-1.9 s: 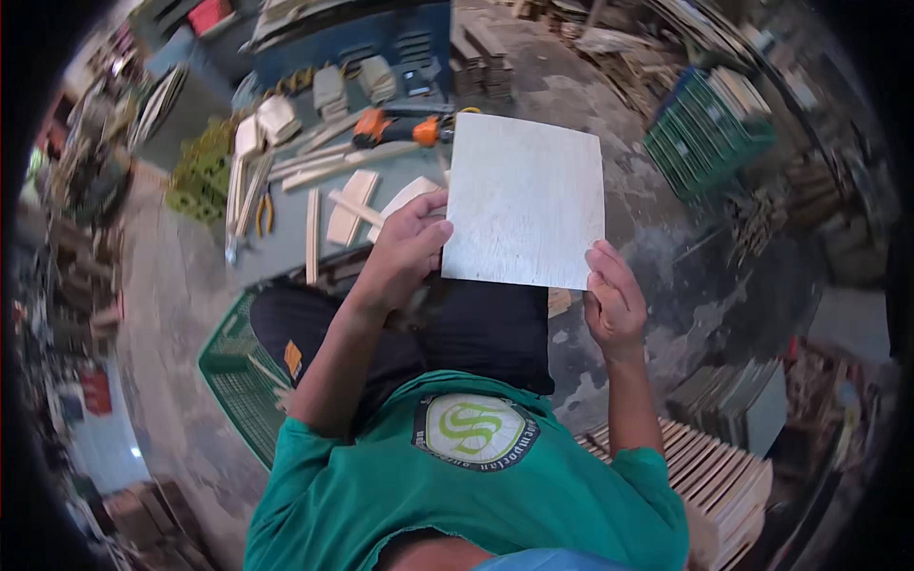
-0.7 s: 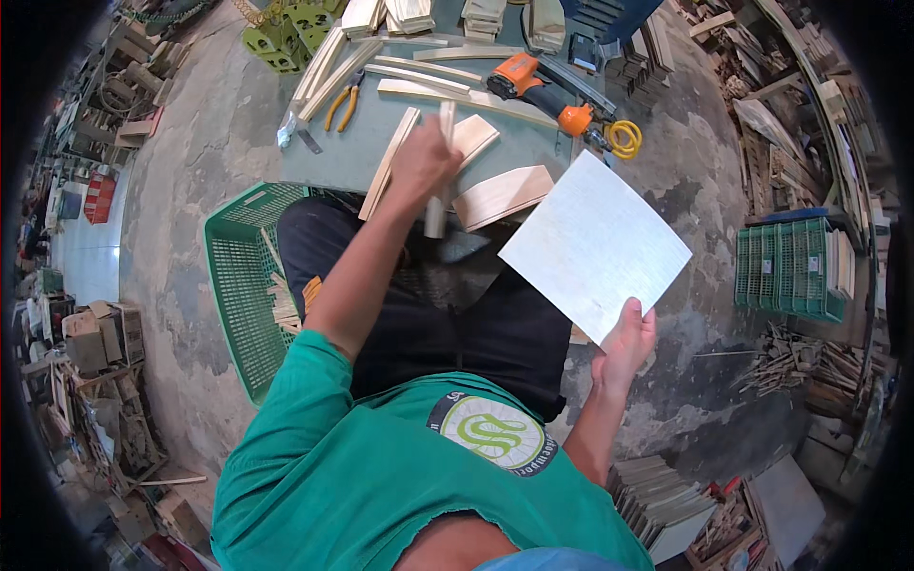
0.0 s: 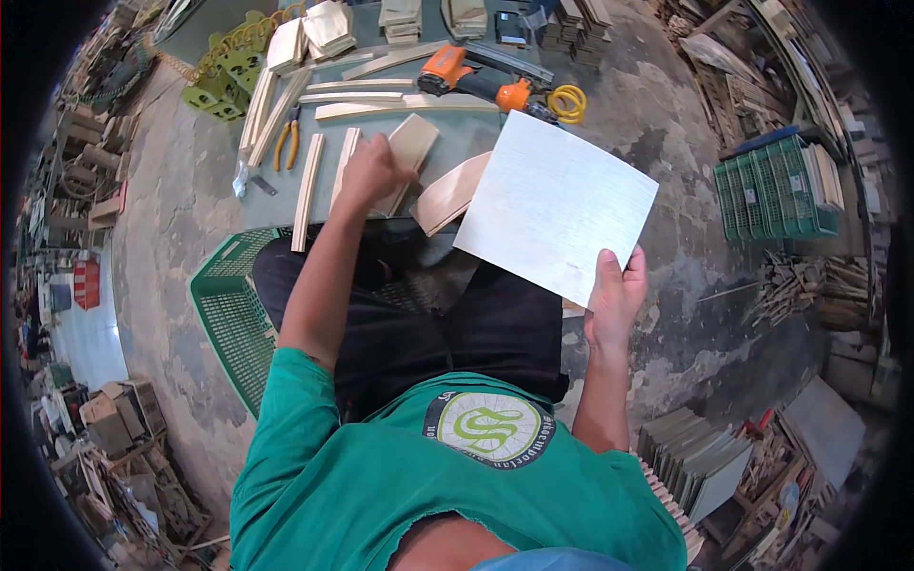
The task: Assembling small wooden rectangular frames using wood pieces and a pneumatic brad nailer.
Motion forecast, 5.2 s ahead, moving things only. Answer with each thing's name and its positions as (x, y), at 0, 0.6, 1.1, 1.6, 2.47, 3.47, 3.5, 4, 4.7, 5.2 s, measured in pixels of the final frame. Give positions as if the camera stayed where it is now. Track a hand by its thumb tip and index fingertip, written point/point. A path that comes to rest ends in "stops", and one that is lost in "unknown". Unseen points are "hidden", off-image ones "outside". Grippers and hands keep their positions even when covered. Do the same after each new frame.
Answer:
square plywood panel: (557, 208) (513, 204) (494, 222) (328, 255) (401, 240) (453, 185) (457, 183) (455, 185) (459, 176) (460, 166)
curved wooden side piece: (404, 161) (397, 202) (388, 218) (252, 293) (314, 259) (388, 184) (394, 180) (391, 179) (398, 159) (400, 163)
curved wooden side piece: (450, 194) hidden hidden (449, 199) (496, 228) (516, 176) (521, 173) (518, 184) (529, 173) (533, 164)
left hand: (408, 169)/(392, 148) (392, 211)/(410, 172) (393, 220)/(402, 184) (242, 286)/(263, 261) (318, 255)/(319, 225) (388, 179)/(386, 168) (390, 176)/(387, 167) (392, 186)/(389, 172) (397, 169)/(393, 157) (382, 160)/(366, 151)
right hand: (608, 248)/(613, 233) (570, 236)/(589, 204) (550, 250)/(569, 211) (485, 190)/(465, 159) (492, 238)/(489, 209) (506, 160)/(515, 148) (509, 144)/(518, 130) (505, 101)/(500, 80) (526, 188)/(533, 166) (531, 173)/(546, 158)

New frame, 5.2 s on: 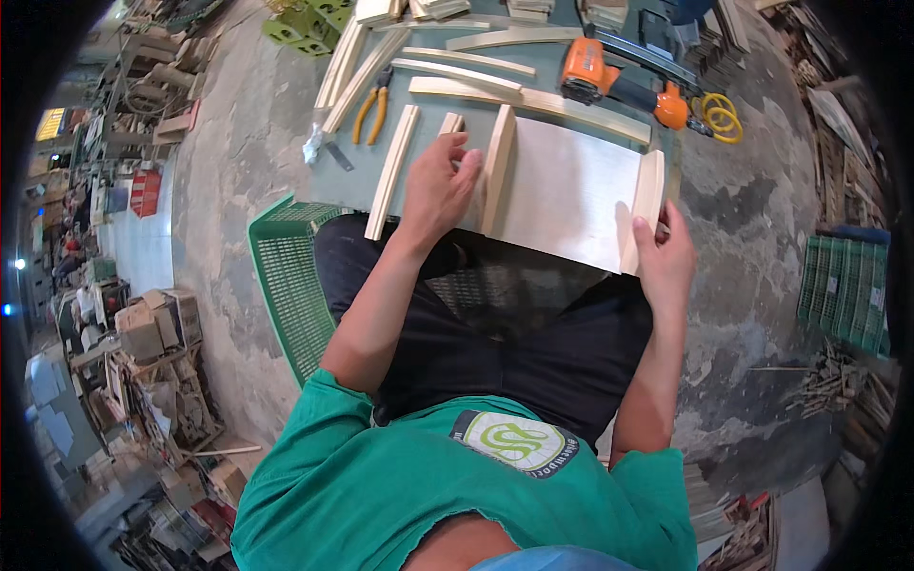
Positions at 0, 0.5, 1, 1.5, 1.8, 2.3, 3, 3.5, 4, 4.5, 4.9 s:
grooved wooden strip: (448, 131) (481, 97) (584, 120) stops
left hand: (477, 161)/(459, 142) (448, 130)/(441, 112) (564, 113)/(563, 111) (566, 117)/(566, 117) (572, 121)/(572, 118) (497, 167)/(479, 150) (494, 171)/(483, 162) (512, 127)/(492, 123) (502, 124)/(489, 125) stops
right hand: (641, 221)/(661, 203) (653, 270)/(664, 256) (648, 281)/(656, 267) (649, 283)/(656, 268) (655, 270)/(663, 254) (627, 221)/(654, 201) unknown

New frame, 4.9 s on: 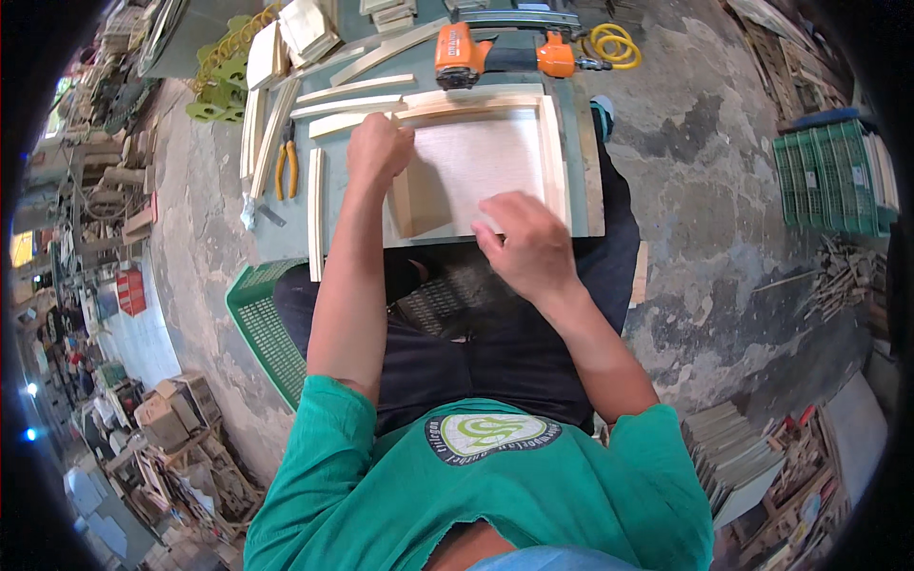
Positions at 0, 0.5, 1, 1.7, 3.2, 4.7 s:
grooved wooden strip: (316, 214) (316, 214) (316, 214) (364, 248) (482, 233) (495, 239)
left hand: (403, 132)/(390, 137) (401, 131)/(388, 135) (408, 126)/(396, 133) (346, 224)/(335, 221) (409, 253)/(406, 242) (418, 251)/(413, 242)
right hand: (489, 229)/(491, 195) (551, 165)/(564, 149) (555, 157)/(568, 136) (414, 335)/(419, 289) (557, 232)/(564, 234) (397, 223)/(422, 188)

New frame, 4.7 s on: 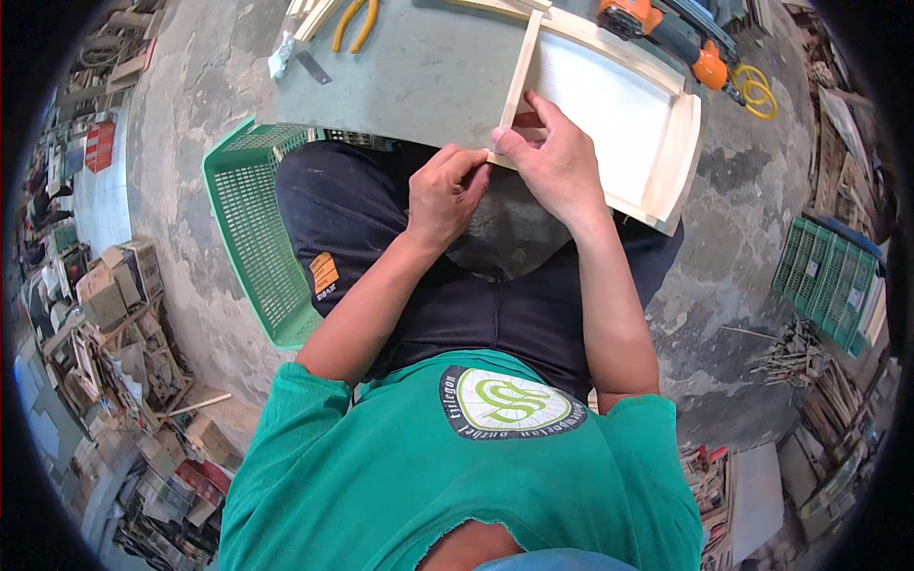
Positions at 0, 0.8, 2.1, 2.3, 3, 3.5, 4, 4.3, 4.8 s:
grooved wooden strip: (571, 190) (577, 191) (535, 167) (537, 166) (550, 168) stops
left hand: (486, 168)/(486, 157) (492, 166)/(492, 157) (589, 195)/(613, 173) (593, 195)/(615, 175) (602, 197)/(634, 165) (603, 199)/(666, 166) stops
right hand: (495, 132)/(523, 105) (502, 131)/(525, 96) (656, 229)/(664, 217) (646, 219)/(663, 205) (626, 214)/(648, 207) (630, 211)/(652, 208) (620, 221)/(633, 207) (627, 223)/(636, 204) (689, 84)/(699, 66)

